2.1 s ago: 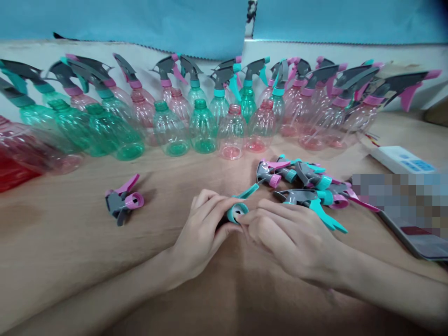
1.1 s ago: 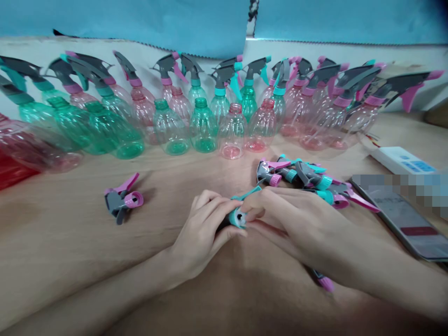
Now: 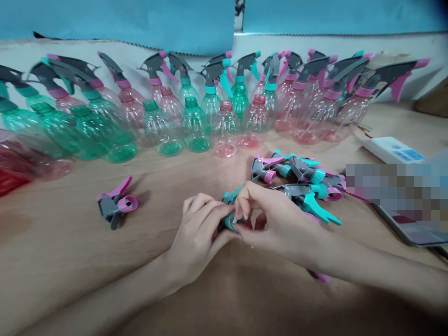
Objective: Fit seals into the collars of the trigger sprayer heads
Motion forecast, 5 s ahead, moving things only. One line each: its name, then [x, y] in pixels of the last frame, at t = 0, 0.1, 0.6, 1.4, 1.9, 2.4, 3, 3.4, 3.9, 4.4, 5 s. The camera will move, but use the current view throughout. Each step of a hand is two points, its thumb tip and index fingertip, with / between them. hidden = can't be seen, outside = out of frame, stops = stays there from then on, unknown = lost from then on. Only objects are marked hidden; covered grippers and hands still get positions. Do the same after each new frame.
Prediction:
grey and teal trigger sprayer head: [228, 216] [229, 216] [229, 213] [225, 214] [228, 213] [239, 222] [240, 263] [242, 246] [236, 238] [236, 229] [236, 228]
left hand: [239, 229]/[235, 215] [239, 228]/[235, 217] [242, 230]/[237, 211] [241, 231]/[236, 207] [241, 230]/[236, 211] [246, 242]/[252, 221] [245, 287]/[256, 256] [247, 264]/[258, 245] [247, 258]/[247, 247] [244, 239]/[247, 225] [247, 238]/[248, 225]
right hand: [247, 226]/[247, 217] [247, 228]/[246, 218] [248, 215]/[246, 212] [244, 214]/[233, 225] [243, 222]/[239, 220] unknown

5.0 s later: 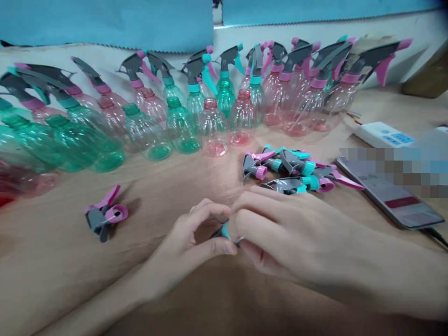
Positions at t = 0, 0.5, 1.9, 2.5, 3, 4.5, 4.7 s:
grey and teal trigger sprayer head: [224, 231] [225, 227] [227, 226] [227, 222] [222, 227] [219, 226] [217, 225]
left hand: [237, 241]/[239, 227] [234, 238]/[235, 220] [236, 242]/[232, 221] stops
right hand: [249, 228]/[241, 243] [253, 227]/[247, 242] [237, 220]/[238, 216] [240, 224]/[240, 231] unknown

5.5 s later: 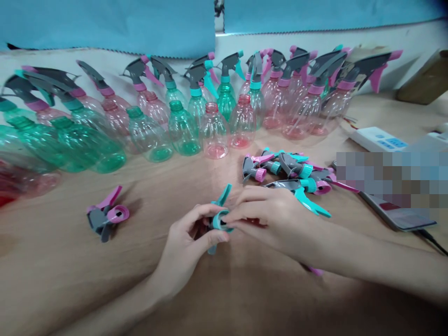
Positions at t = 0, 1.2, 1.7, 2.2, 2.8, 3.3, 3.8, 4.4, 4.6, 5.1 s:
grey and teal trigger sprayer head: [216, 220] [104, 244] [107, 238] stops
grey and teal trigger sprayer head: [290, 189] [290, 189] [290, 189] [284, 197] [234, 277] [236, 268] [232, 257] [231, 256] [230, 256] [228, 251]
left hand: [230, 235]/[226, 219] [118, 260]/[132, 231] [250, 223]/[264, 215] [280, 205]/[282, 195] [243, 268]/[243, 247] [256, 275]/[250, 251] [250, 262]/[245, 254] [245, 255]/[244, 244] [245, 251]/[245, 230] [240, 245]/[238, 223]
right hand: [232, 224]/[225, 232] [246, 243]/[235, 244] [280, 204]/[262, 208] [307, 177]/[282, 177] [249, 247]/[252, 253] [253, 256]/[261, 264] [254, 245]/[260, 257] [253, 250]/[264, 263] [245, 245]/[254, 255] [252, 238]/[251, 258]

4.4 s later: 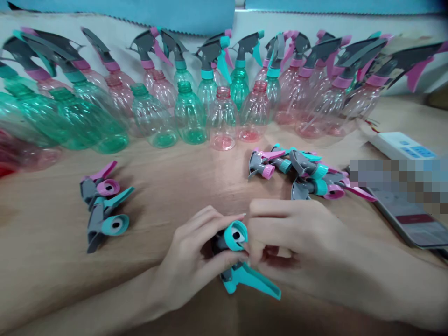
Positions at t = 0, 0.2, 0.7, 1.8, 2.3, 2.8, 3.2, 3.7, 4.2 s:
left hand: [245, 255]/[244, 243] [246, 251]/[247, 228] [242, 243]/[241, 220] [246, 262]/[240, 239] [245, 259]/[236, 243] [245, 257]/[241, 231] [245, 260]/[240, 240] [249, 267]/[243, 244] [251, 269]/[243, 249]
right hand: [256, 251]/[268, 268] [248, 245]/[256, 257] [258, 239]/[254, 260] [254, 252]/[260, 257] [250, 253]/[242, 247] [264, 248]/[258, 250] [244, 249]/[252, 245] [249, 250]/[242, 248] [259, 251]/[255, 251]

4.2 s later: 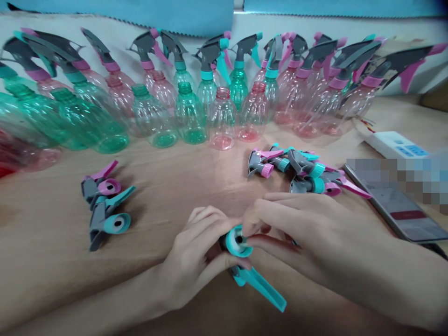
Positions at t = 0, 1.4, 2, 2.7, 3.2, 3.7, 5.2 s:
grey and teal trigger sprayer head: [237, 251] [92, 237] [104, 224] stops
grey and pink trigger sprayer head: [301, 244] [301, 244] [291, 238] [281, 231] [229, 229] [212, 228] [219, 240]
left hand: [251, 262]/[244, 245] [105, 261]/[113, 232] unknown
right hand: [258, 246]/[255, 245] [247, 280]/[224, 253] [284, 224]/[269, 197] [295, 194]/[278, 178] [254, 229]/[250, 228] [223, 243]/[222, 256] [223, 247]/[234, 257]

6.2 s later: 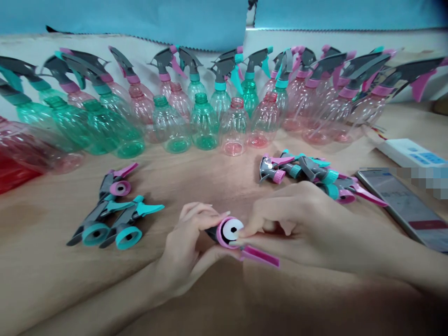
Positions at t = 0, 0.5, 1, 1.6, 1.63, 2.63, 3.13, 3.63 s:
grey and pink trigger sprayer head: [227, 235] [229, 236] [229, 238] [229, 239] [229, 239] [232, 246] [232, 246] [225, 251]
left hand: [237, 251]/[229, 224] [239, 253]/[232, 224] [234, 255]/[233, 224] [236, 256]/[234, 226] [236, 256]/[234, 226] [241, 263]/[238, 232] [244, 264]/[241, 231] [234, 260]/[234, 234]
right hand: [251, 242]/[257, 254] [254, 233]/[242, 247] [253, 238]/[247, 247] [251, 245]/[243, 247] [251, 244]/[245, 247] [255, 251]/[267, 267] [260, 251]/[274, 268] unknown

